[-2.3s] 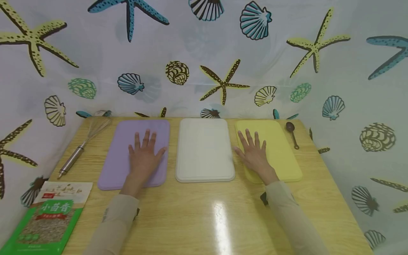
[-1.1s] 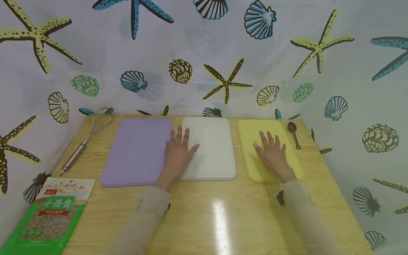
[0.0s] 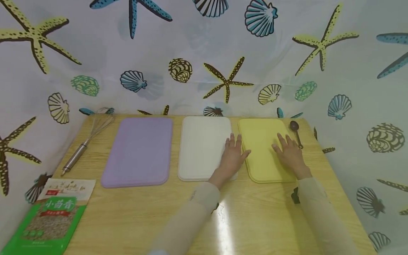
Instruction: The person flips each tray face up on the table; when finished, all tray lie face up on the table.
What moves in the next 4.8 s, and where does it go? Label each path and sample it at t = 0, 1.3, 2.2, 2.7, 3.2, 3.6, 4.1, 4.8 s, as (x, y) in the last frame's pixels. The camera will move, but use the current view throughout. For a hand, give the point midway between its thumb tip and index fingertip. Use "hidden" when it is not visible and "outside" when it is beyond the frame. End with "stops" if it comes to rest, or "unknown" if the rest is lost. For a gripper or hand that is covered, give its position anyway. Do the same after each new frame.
yellow plastic tray: (270, 149) (270, 149) (273, 146) (275, 143) (273, 138) (273, 135) (270, 132) (257, 130)
left hand: (230, 141) (240, 158) (241, 162) (242, 164) (241, 165) (241, 164) (247, 164) (245, 149)
right hand: (258, 138) (265, 142) (278, 135) (279, 132) (277, 123) (271, 118) (261, 115) (240, 114)

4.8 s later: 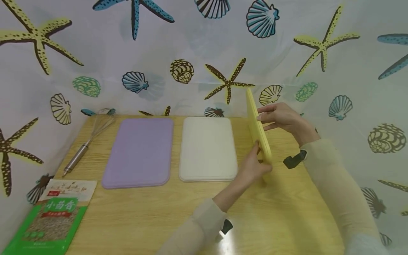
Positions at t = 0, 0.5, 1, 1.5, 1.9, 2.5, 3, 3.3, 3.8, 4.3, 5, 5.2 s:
yellow plastic tray: (259, 131) (255, 132) (251, 140) (249, 143) (248, 144) (249, 149) (260, 152) (267, 151) (271, 151) (274, 151) stops
left hand: (247, 150) (244, 144) (237, 142) (228, 146) (220, 149) (214, 154) (220, 158) (227, 161) (230, 164) (236, 165) (235, 161) (234, 161)
right hand: (241, 115) (235, 118) (227, 121) (234, 126) (249, 143) (255, 151) (266, 151) (273, 150) (277, 147) (279, 147) stops

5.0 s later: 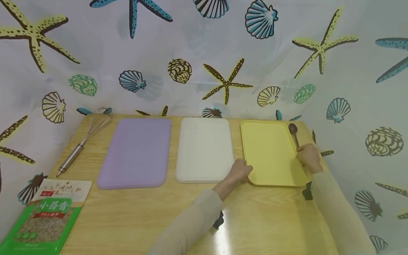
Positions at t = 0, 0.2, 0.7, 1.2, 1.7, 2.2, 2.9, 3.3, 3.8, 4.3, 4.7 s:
white plastic tray: (205, 149) (205, 149) (205, 149) (205, 149) (205, 149) (207, 150) (208, 148) (208, 145) (212, 145) stops
left hand: (233, 162) (231, 162) (191, 151) (181, 153) (180, 153) (181, 152) (182, 166) (182, 166) (187, 171) (191, 175) (194, 174)
right hand: (278, 150) (278, 151) (241, 150) (211, 147) (213, 147) (218, 143) (218, 139) (220, 134) (220, 129) (214, 124) (208, 122)

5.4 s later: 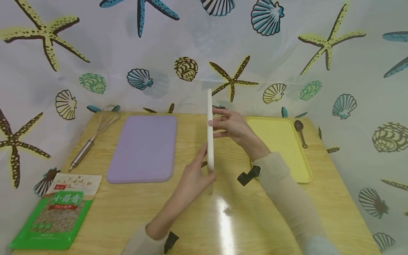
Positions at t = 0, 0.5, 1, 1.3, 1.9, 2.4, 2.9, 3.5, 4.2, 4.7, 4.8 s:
white plastic tray: (210, 137) (210, 138) (206, 142) (204, 143) (201, 145) (202, 148) (209, 153) (213, 156) (213, 150) (213, 147) (212, 146)
left hand: (200, 154) (200, 153) (191, 153) (184, 152) (172, 150) (168, 151) (171, 152) (174, 156) (175, 152) stops
right hand: (199, 118) (198, 118) (204, 137) (205, 147) (206, 152) (214, 151) (222, 151) (226, 150) (226, 144) stops

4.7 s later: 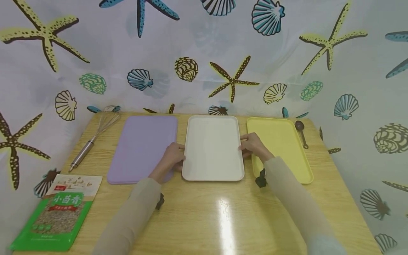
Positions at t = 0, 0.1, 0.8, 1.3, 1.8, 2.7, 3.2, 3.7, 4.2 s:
purple plastic tray: (144, 149) (144, 149) (144, 149) (144, 149) (144, 149) (146, 149) (147, 145) (152, 143) (152, 142)
left hand: (175, 150) (175, 149) (176, 148) (133, 145) (118, 149) (119, 150) (124, 150) (130, 161) (133, 169)
right hand: (226, 142) (226, 141) (227, 142) (208, 139) (168, 144) (165, 143) (165, 135) (167, 130) (161, 125)

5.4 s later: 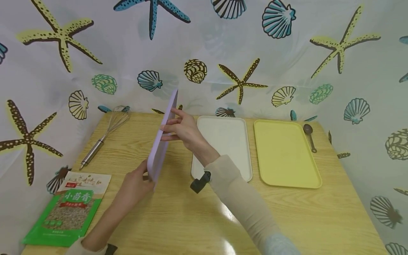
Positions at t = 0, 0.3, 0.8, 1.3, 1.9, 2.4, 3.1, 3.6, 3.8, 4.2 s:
purple plastic tray: (162, 138) (160, 138) (155, 143) (151, 144) (144, 143) (141, 147) (146, 147) (149, 151) stops
left hand: (147, 164) (143, 155) (138, 153) (131, 154) (114, 152) (105, 155) (105, 154) (114, 150) (116, 149) (118, 147)
right hand: (159, 119) (157, 119) (147, 120) (143, 121) (167, 150) (166, 153) (172, 145) stops

